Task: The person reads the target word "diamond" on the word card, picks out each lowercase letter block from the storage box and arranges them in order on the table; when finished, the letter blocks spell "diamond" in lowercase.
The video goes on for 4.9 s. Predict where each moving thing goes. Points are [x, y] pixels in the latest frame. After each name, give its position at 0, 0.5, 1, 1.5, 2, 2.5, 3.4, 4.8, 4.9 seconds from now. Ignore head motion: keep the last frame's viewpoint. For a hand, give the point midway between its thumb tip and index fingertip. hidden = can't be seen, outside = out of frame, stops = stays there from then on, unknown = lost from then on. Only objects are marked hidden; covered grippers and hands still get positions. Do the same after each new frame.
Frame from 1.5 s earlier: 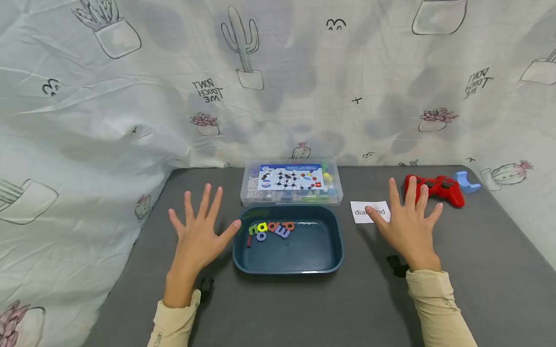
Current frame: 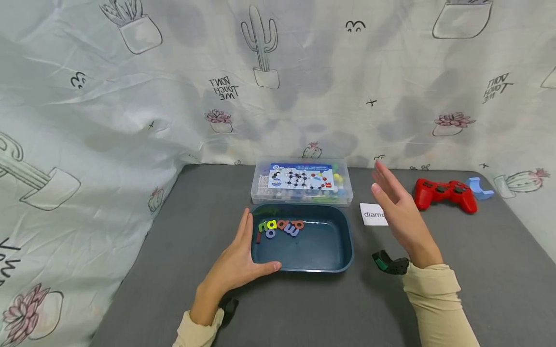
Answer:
orange letter d block: [298, 225] [298, 225] [298, 225] [298, 225] [298, 225] [304, 231] [307, 227] [344, 224] [347, 224]
right hand: [373, 175] [320, 177] [293, 201] [291, 221] [294, 231] [294, 235] [300, 235] [340, 221] [343, 222]

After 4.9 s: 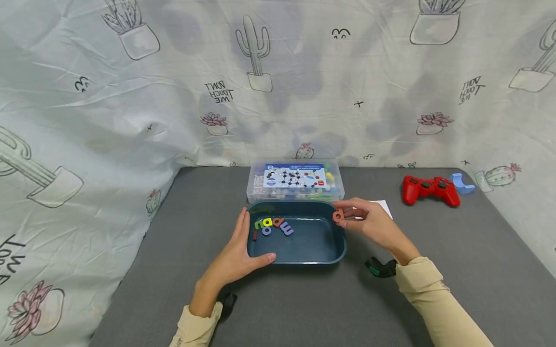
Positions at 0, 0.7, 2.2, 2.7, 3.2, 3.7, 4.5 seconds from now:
orange letter d block: [338, 216] [362, 226] [360, 233] stops
right hand: [334, 215] [361, 228] [361, 231] [347, 189] [294, 178] [256, 195] [251, 234]

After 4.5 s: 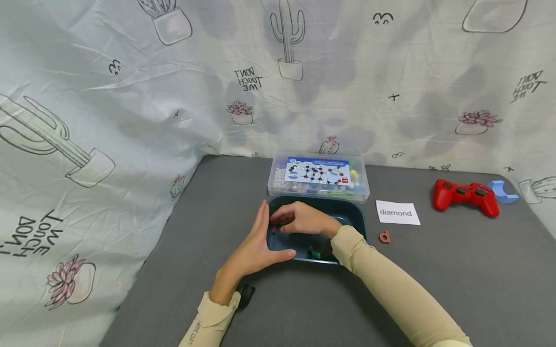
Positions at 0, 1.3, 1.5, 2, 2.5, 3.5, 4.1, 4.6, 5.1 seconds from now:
red letter i block: [274, 229] [285, 227] [290, 221] [311, 214] [343, 216] [398, 225] [397, 234] stops
right hand: [271, 227] [278, 224] [284, 221] [308, 214] [339, 214] [396, 226] [394, 236] stops

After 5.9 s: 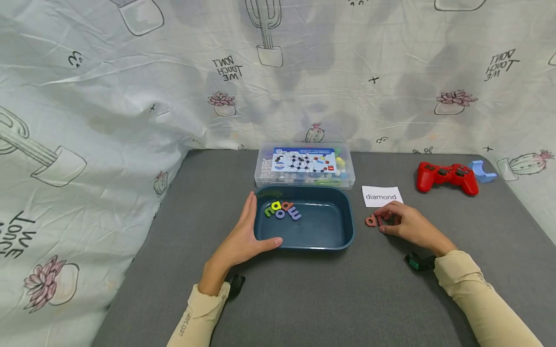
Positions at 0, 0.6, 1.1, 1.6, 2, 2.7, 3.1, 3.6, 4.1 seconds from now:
yellow letter a block: [276, 205] [276, 205] [276, 205] [276, 205] [276, 205] [276, 205] [276, 205] [280, 216] [282, 218]
right hand: [377, 224] [369, 179] [324, 161] [285, 173] [271, 186] [268, 203] [270, 210] [273, 219] [275, 223]

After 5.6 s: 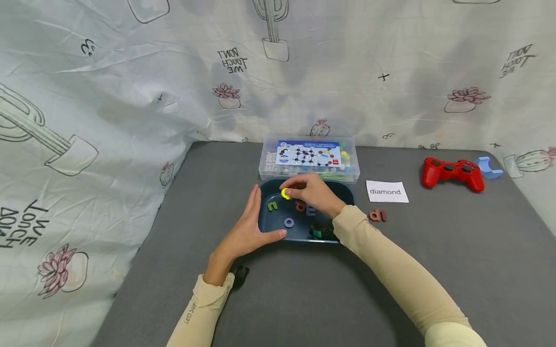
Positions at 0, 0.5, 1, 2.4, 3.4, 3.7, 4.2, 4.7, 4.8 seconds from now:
yellow letter a block: [286, 194] [306, 182] [335, 184] [391, 208] [395, 215] stops
right hand: [280, 191] [301, 178] [328, 185] [390, 210] [396, 217] stops

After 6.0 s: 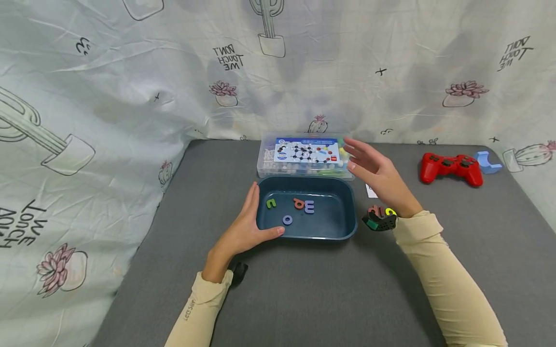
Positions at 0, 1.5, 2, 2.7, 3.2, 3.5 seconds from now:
lavender letter m block: [309, 206] [309, 206] [308, 206] [306, 207] [302, 201] [306, 193]
right hand: [345, 153] [297, 202] [298, 208] [298, 208] [296, 203] [297, 195]

